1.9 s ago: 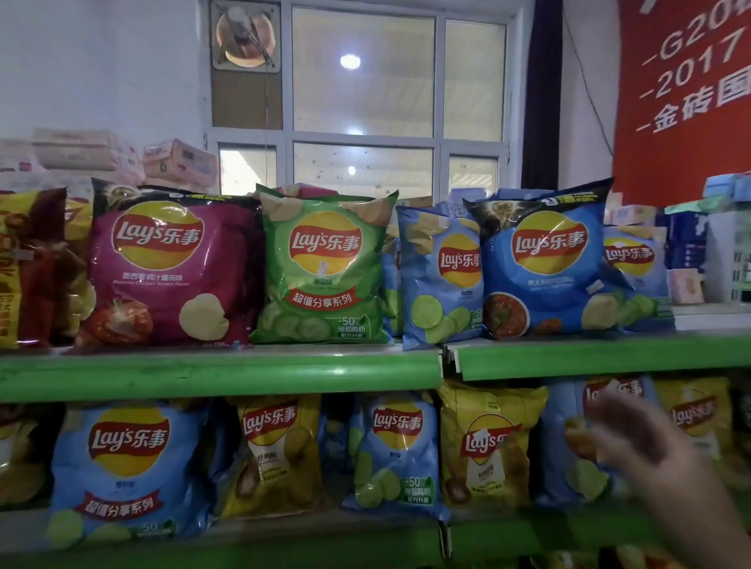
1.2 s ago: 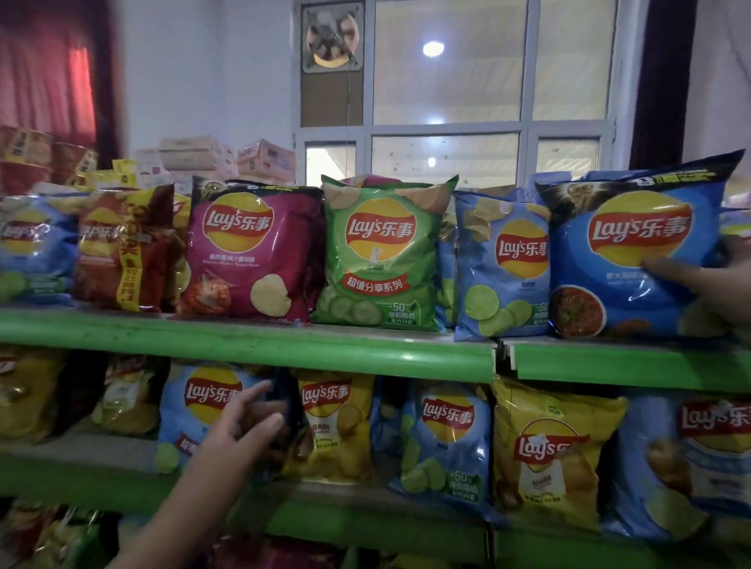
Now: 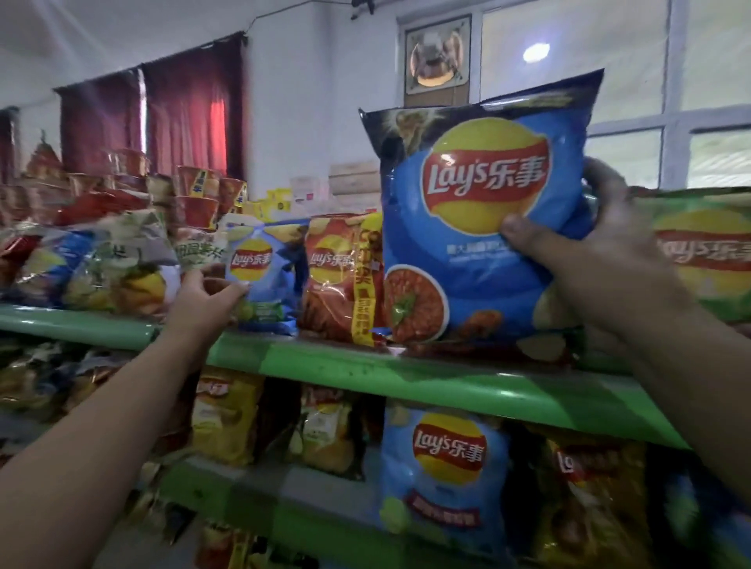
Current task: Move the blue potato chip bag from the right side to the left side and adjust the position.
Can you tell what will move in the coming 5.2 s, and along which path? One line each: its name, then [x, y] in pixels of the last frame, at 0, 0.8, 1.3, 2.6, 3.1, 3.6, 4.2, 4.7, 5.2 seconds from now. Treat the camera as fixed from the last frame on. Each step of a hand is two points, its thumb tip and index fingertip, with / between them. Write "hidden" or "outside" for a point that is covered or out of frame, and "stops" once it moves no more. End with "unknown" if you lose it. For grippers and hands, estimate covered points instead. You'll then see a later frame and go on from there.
dark blue Lay's meat sauce chip bag: [481, 217] [324, 223] [251, 253] [247, 273] stops
light blue Lay's lime chip bag: [261, 276] [206, 236] [12, 187] [435, 280] [728, 302] outside outside outside outside
red Lay's chip bag with yellow stripe: [343, 278] [343, 278] [343, 278] [343, 278] [349, 271] [390, 251] [480, 287] [485, 293] [490, 307]
left hand: [245, 278]/[227, 266] [217, 253]/[189, 226] [48, 210]/outside [331, 269]/[316, 237] [369, 279]/[319, 263] [392, 279]/[352, 245] [520, 296]/[458, 263] [521, 299]/[456, 264] [533, 317]/[465, 281]
right hand: [509, 215]/[567, 152] [304, 224]/[368, 167] [227, 245]/[285, 212] [468, 255]/[485, 221] outside outside outside outside outside

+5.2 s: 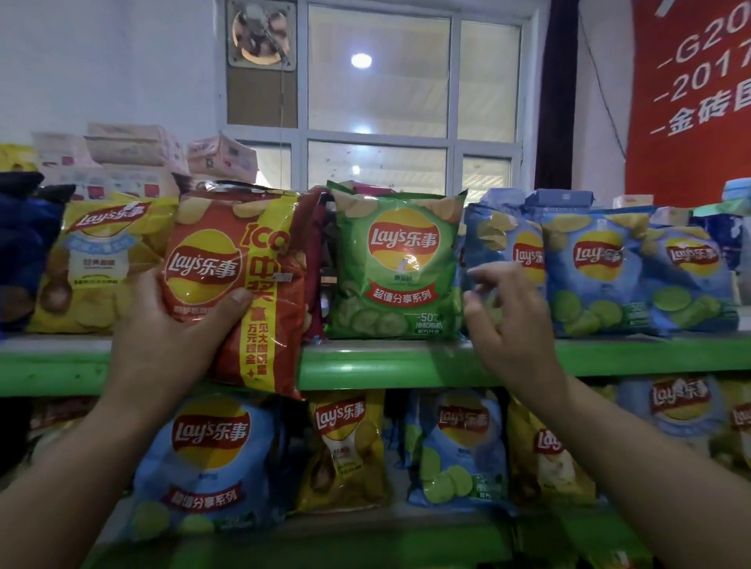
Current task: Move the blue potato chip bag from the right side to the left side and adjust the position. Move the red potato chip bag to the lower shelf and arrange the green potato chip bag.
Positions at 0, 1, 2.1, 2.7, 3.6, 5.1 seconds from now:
red Lay's chip bag with yellow stripe: [235, 290] outside outside outside outside outside
left hand: [244, 296]/[196, 264] outside outside outside outside outside
right hand: [471, 288]/[470, 273] [250, 262]/[318, 234] outside outside outside outside

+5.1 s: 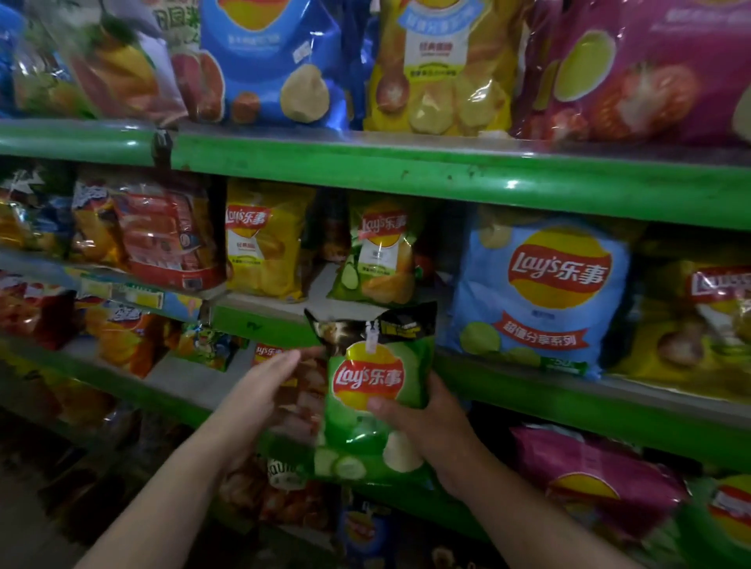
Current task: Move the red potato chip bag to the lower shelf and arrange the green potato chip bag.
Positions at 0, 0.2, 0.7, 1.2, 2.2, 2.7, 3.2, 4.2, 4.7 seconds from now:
green Lay's chip bag with black top: [373, 395] [403, 385] [522, 443] outside outside outside outside outside outside
left hand: [302, 351]/[325, 359] [303, 322]/[320, 326] [407, 372]/[423, 379] outside outside outside outside outside outside
right hand: [365, 406]/[388, 366] [412, 397]/[417, 358] [540, 463]/[544, 417] outside outside unknown

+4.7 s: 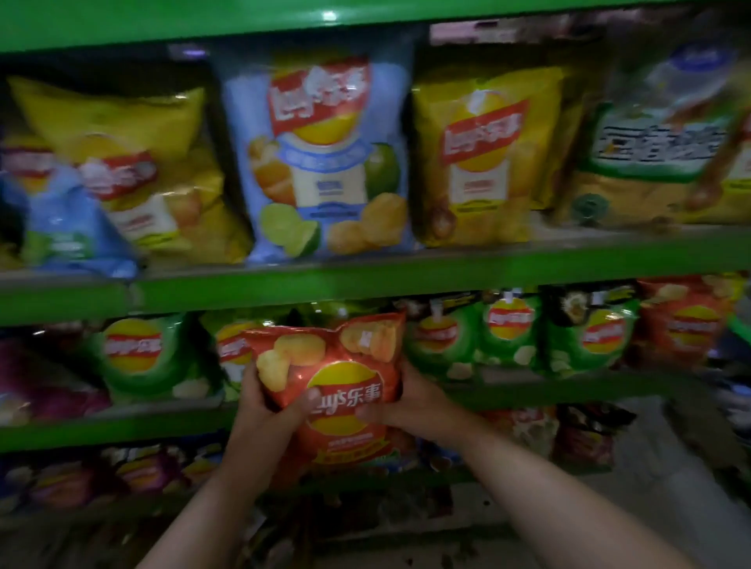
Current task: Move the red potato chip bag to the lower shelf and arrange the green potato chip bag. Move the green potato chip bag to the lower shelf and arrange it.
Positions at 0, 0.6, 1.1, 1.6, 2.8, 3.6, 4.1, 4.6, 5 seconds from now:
large red Lay's barbecue chip bag: [337, 397] outside outside outside outside outside outside hidden hidden
light green Lay's cucumber chip bag: outside outside outside outside outside outside outside outside [296, 510]
left hand: [320, 395]/[286, 349] outside outside outside outside outside outside outside [204, 393]/[217, 369]
right hand: [358, 412]/[365, 356] outside outside outside outside outside outside outside [313, 525]/[328, 500]

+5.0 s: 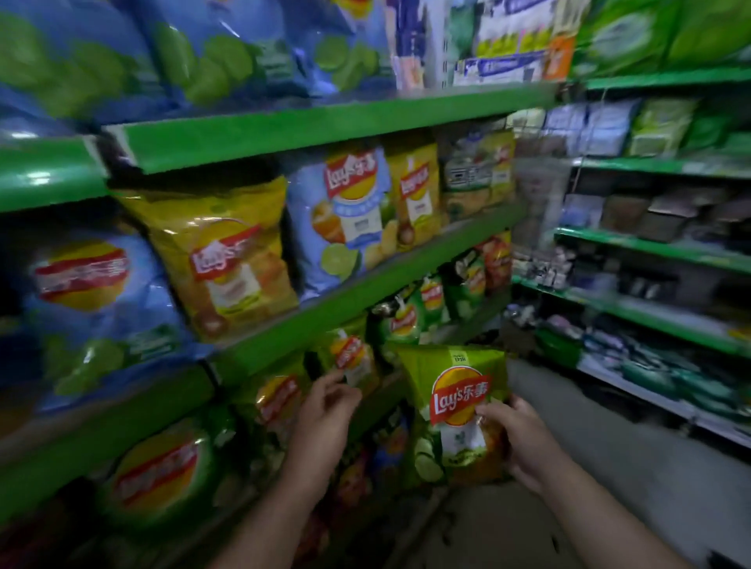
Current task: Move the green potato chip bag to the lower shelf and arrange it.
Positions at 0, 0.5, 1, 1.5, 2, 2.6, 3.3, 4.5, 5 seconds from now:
green Lay's chip bag with black top: [399, 323] [399, 323] [399, 323] [412, 323] [402, 356] [444, 329] [503, 280] [513, 252] [510, 250]
light green Lay's cucumber chip bag: [455, 413] [485, 346] [465, 321] [492, 296] [431, 306] [433, 300] stops
red Lay's chip bag with yellow stripe: [496, 260] [496, 260] [496, 260] [496, 260] [496, 260] [496, 260] [496, 262] [569, 273] [550, 274]
left hand: [356, 387]/[351, 370] [381, 346]/[349, 334] [416, 311]/[398, 319] [423, 324]/[401, 304] [415, 367]/[391, 344] [450, 335]/[429, 312] [500, 268]/[486, 262] [506, 240]/[493, 230] [496, 255]/[487, 246]
right hand: [471, 409]/[467, 393] [493, 344]/[490, 333] [471, 319]/[466, 308] [492, 294]/[482, 287] [422, 304]/[417, 293] [439, 304]/[434, 305] [504, 248]/[506, 239] [573, 266]/[587, 258] [556, 267]/[573, 260]

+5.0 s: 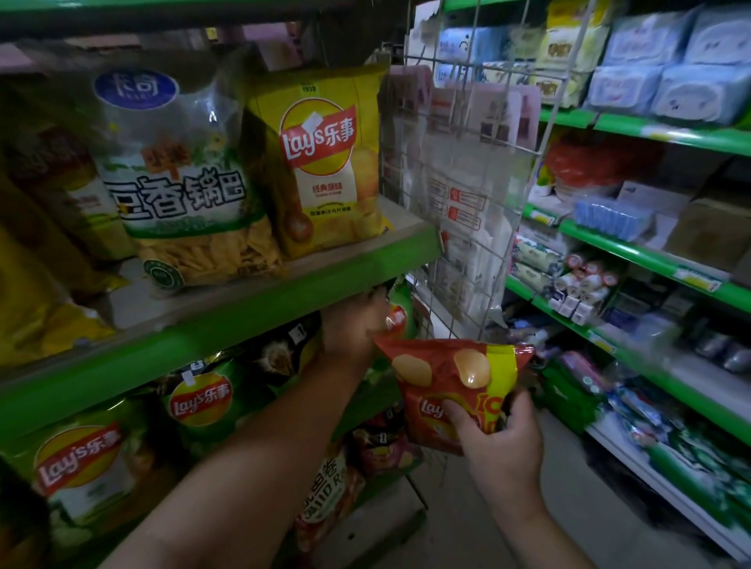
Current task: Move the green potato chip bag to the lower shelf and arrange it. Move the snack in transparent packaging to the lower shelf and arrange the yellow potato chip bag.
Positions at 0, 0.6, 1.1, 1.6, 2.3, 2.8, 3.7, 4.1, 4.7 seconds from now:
green Lay's chip bag with black top: [395, 323] [343, 351] hidden hidden hidden hidden hidden hidden hidden
red Lay's chip bag with yellow stripe: [452, 393] [436, 339] [367, 328] [358, 308] [173, 373] outside hidden hidden hidden
transparent bag of rice crust snacks: [176, 176] [176, 176] [184, 178] [151, 184] outside hidden hidden hidden hidden
left hand: [373, 324]/[361, 304] [260, 316]/[269, 297] [201, 187]/[118, 143] [147, 158]/[30, 114] outside unknown
right hand: [440, 403]/[479, 399] [428, 347]/[467, 306] [364, 321]/[410, 263] [357, 300]/[409, 244] [150, 327]/[173, 282] unknown

